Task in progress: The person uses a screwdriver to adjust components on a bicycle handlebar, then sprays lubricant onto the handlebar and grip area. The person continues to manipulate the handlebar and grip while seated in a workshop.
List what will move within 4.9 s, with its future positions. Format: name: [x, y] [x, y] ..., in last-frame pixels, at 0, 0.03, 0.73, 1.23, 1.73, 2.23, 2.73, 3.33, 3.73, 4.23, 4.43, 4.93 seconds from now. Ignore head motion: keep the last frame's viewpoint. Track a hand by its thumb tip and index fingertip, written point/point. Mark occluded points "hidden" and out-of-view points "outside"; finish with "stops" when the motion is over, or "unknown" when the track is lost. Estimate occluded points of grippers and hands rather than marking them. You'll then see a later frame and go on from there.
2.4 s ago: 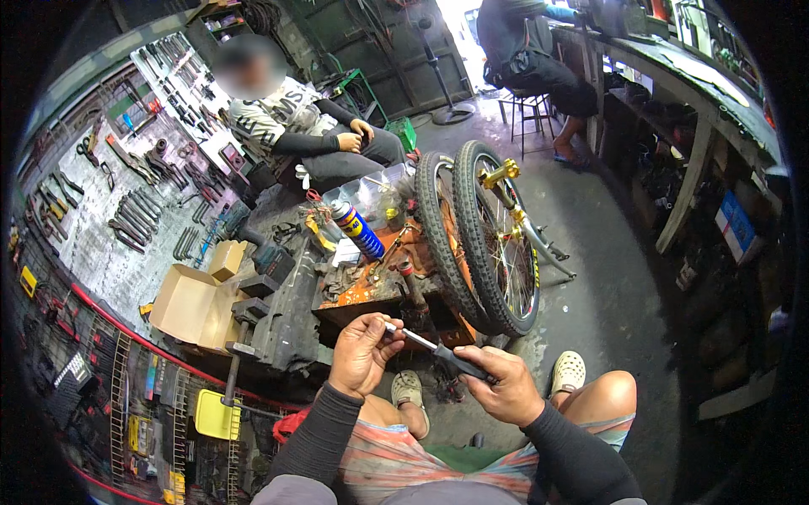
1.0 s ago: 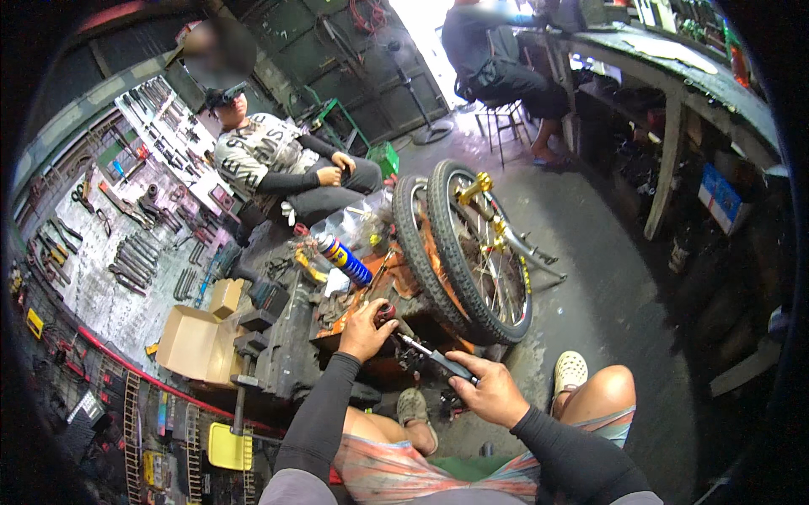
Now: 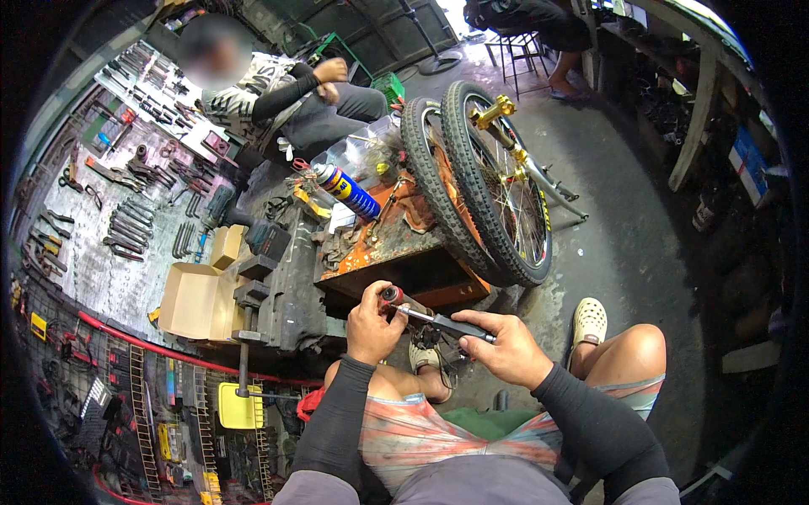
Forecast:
black-handled screwdriver with sliding T-bar: [445, 323] [445, 322] [457, 316] [463, 297] [443, 302] [442, 308] [454, 295] [455, 298] [459, 305] [451, 314] [439, 319] [439, 324]
bicycle handlebar with red-ended grips: [427, 333] [428, 332] [435, 324] [440, 321] [423, 322] [425, 327] [431, 333] [428, 336] [434, 337] [430, 329] [425, 335] [423, 329]
left hand: [403, 307]/[387, 285] [404, 306]/[387, 285] [416, 304]/[399, 280] [405, 282]/[418, 272] [391, 278]/[406, 279] [393, 283]/[410, 285] [426, 305]/[425, 292] [420, 308]/[419, 300] [435, 311]/[432, 303] [402, 281]/[418, 291] [395, 280]/[409, 301] [399, 277]/[408, 302]
right hand: [465, 342]/[456, 319] [464, 342]/[456, 318] [473, 335]/[467, 313] [486, 293]/[489, 289] [456, 318]/[457, 297] [461, 321]/[457, 300] [490, 299]/[484, 284] [509, 275]/[485, 281] [489, 301]/[479, 290] [469, 320]/[470, 306] [458, 329]/[451, 308] [462, 343]/[439, 315]

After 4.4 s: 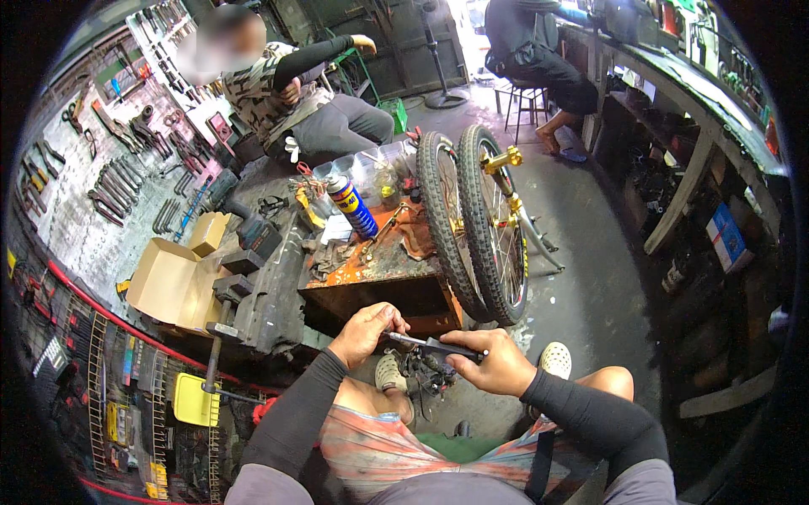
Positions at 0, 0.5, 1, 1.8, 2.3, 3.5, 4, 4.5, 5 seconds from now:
black-handled screwdriver with sliding T-bar: [434, 346] [434, 350] [432, 350] [440, 394] [443, 392] [487, 424] [495, 428] [492, 437] [490, 419]
bicycle handlebar with red-ended grips: [415, 360] [415, 356] [410, 361] [403, 384] [406, 385] [433, 399] [430, 398] [432, 402] [436, 393]
left hand: [390, 304]/[400, 326] [397, 302]/[399, 327] [381, 303]/[397, 330] [380, 339]/[404, 365] [385, 339]/[402, 363] [439, 433]/[442, 423] [446, 439]/[447, 429] [447, 447]/[451, 437] [445, 430]/[446, 419]
right hand: [451, 357]/[446, 337] [453, 371]/[436, 342] [459, 366]/[440, 341] [467, 417]/[451, 394] [463, 407]/[462, 382] [540, 410]/[533, 405] [551, 432]/[542, 415] [556, 453]/[536, 453] [537, 405]/[527, 415]

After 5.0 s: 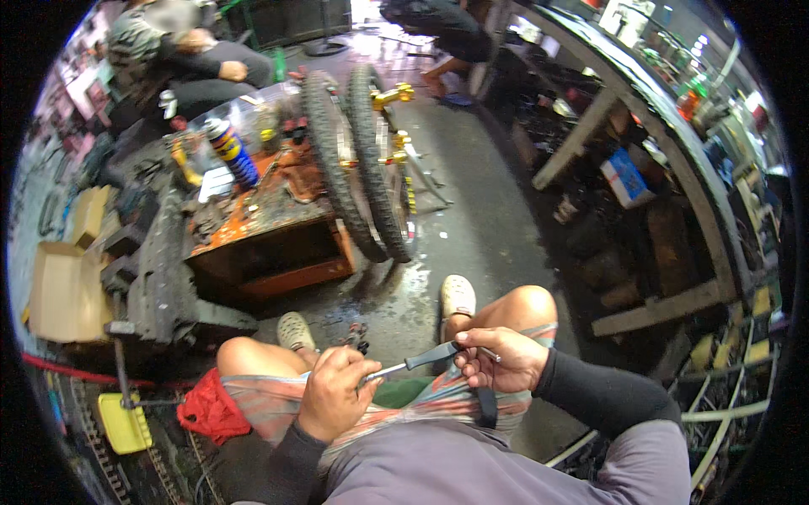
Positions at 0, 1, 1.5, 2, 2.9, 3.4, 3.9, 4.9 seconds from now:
black-handled screwdriver with sliding T-bar: [418, 360] [380, 366] [386, 364] [368, 352] [376, 353] [373, 340] [385, 345] [372, 316]
bicycle handlebar with red-ended grips: [355, 343] [334, 345] [328, 340] [327, 338] [335, 335] [334, 334] [337, 341] [328, 317]
left hand: [377, 381]/[374, 368] [332, 364]/[327, 350] [318, 358]/[311, 342] [311, 352]/[308, 334] [322, 350]/[319, 330] [322, 348]/[317, 329] [329, 354]/[328, 340] [317, 305]/[319, 302]
right hand: [462, 336]/[455, 348] [430, 361]/[427, 374] [433, 357]/[428, 368] [414, 359]/[401, 347] [423, 352]/[411, 357] [421, 329]/[411, 336] [427, 320]/[431, 334] [395, 304]/[412, 315]

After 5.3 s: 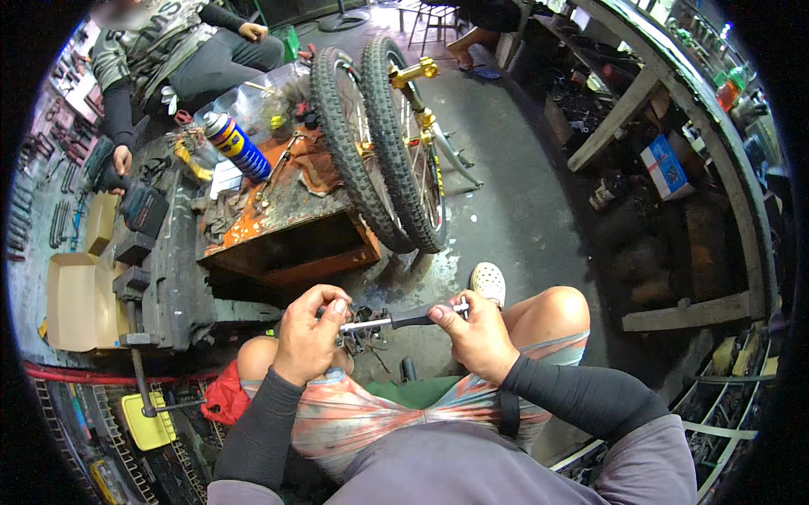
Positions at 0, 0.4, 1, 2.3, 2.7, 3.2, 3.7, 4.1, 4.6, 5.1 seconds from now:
black-handled screwdriver with sliding T-bar: [403, 318] [395, 314] [395, 316] [391, 306] [397, 299] [398, 294] [406, 290] [404, 286] [411, 284] [413, 300]
bicycle handlebar with red-ended grips: [354, 321] [341, 324] [341, 330] [340, 325] [347, 318] [346, 314] [353, 308] [355, 307] [357, 302] [355, 314]
left hand: [339, 299]/[344, 304] [315, 284]/[340, 301] [318, 283]/[340, 301] [326, 282]/[332, 308] [335, 272]/[339, 300] [337, 266]/[338, 295] [347, 264]/[347, 291] [346, 258]/[342, 285] [320, 239]/[351, 270] [346, 321]/[342, 273]
right hand: [426, 308]/[443, 316] [423, 304]/[442, 315] [421, 305]/[442, 311] [415, 289]/[434, 296] [421, 281]/[444, 290] [420, 285]/[444, 292] [429, 277]/[450, 286] [426, 275]/[449, 284] [438, 264]/[451, 280] [445, 285]/[451, 291]

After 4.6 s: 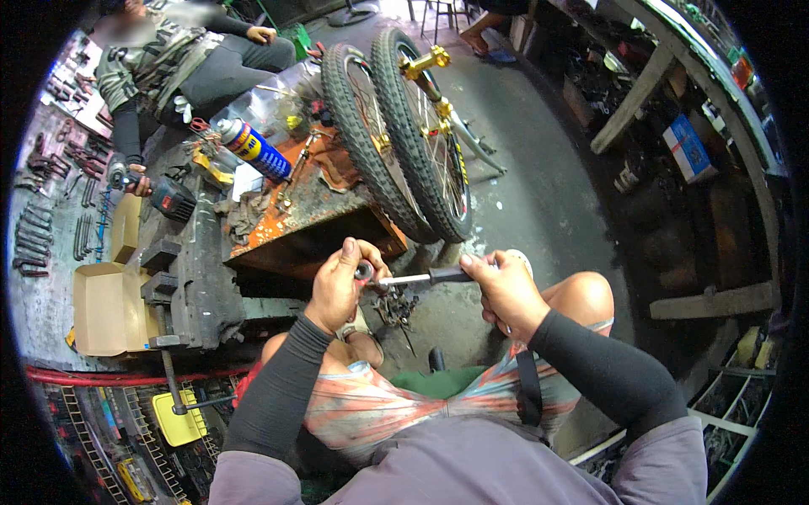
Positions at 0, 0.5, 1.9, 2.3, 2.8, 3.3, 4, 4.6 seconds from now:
black-handled screwdriver with sliding T-bar: [437, 275] [439, 291] [418, 304] [415, 292] [410, 294] [412, 295] [442, 262] [462, 259]
bicycle handlebar with red-ended grips: [384, 294] [383, 306] [376, 319] [377, 311] [375, 313] [373, 313] [365, 308] [341, 314]
left hand: [346, 234]/[378, 262] [374, 313]/[369, 266] [344, 325]/[343, 281] [342, 321]/[342, 274] [339, 324]/[334, 278] [341, 327]/[332, 281] [322, 331]/[308, 287] [297, 340]/[278, 296]
right hand: [464, 255]/[478, 271] [471, 276]/[478, 281] [458, 278]/[461, 290] [458, 263]/[455, 273] [456, 261]/[452, 270] [455, 263]/[451, 269] [503, 248]/[497, 252] [501, 250]/[495, 255]

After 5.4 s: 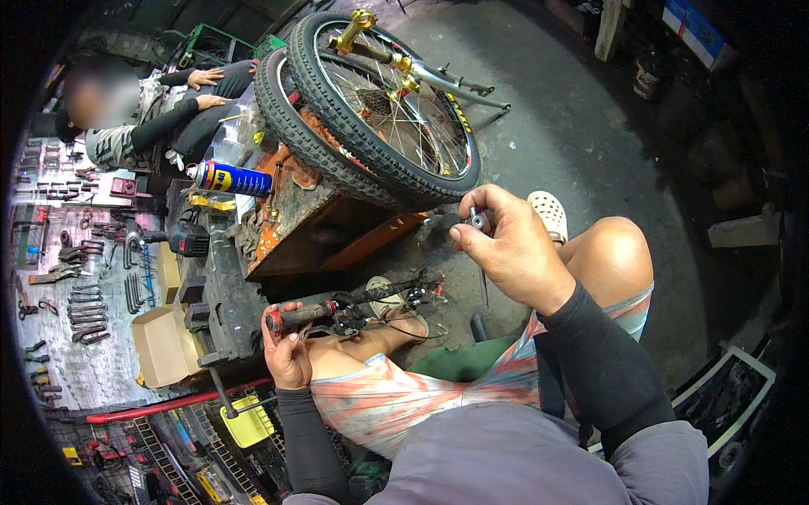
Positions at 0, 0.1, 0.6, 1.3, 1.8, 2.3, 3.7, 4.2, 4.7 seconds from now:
black-handled screwdriver with sliding T-bar: [468, 220] [462, 220] [464, 224] [458, 225] [457, 226] [457, 228] [454, 234] [454, 235] [442, 254]
bicycle handlebar with red-ended grips: [351, 300] [350, 301] [348, 299] [347, 298] [347, 298] [347, 298] [352, 302] [376, 318] [384, 331]
left hand: [295, 336]/[275, 303] [293, 336]/[275, 303] [296, 336]/[277, 301] [295, 335]/[277, 299] [295, 335]/[277, 300] [295, 335]/[278, 300] [299, 343]/[283, 305] [317, 343]/[315, 329] [335, 376]/[317, 359]
right hand: [459, 229]/[464, 216] [458, 229]/[466, 217] [458, 233]/[467, 221] [455, 235]/[462, 223] [454, 236]/[461, 224] [453, 236]/[460, 224] [450, 241]/[456, 232] [449, 243]/[454, 233] [448, 262]/[447, 247]

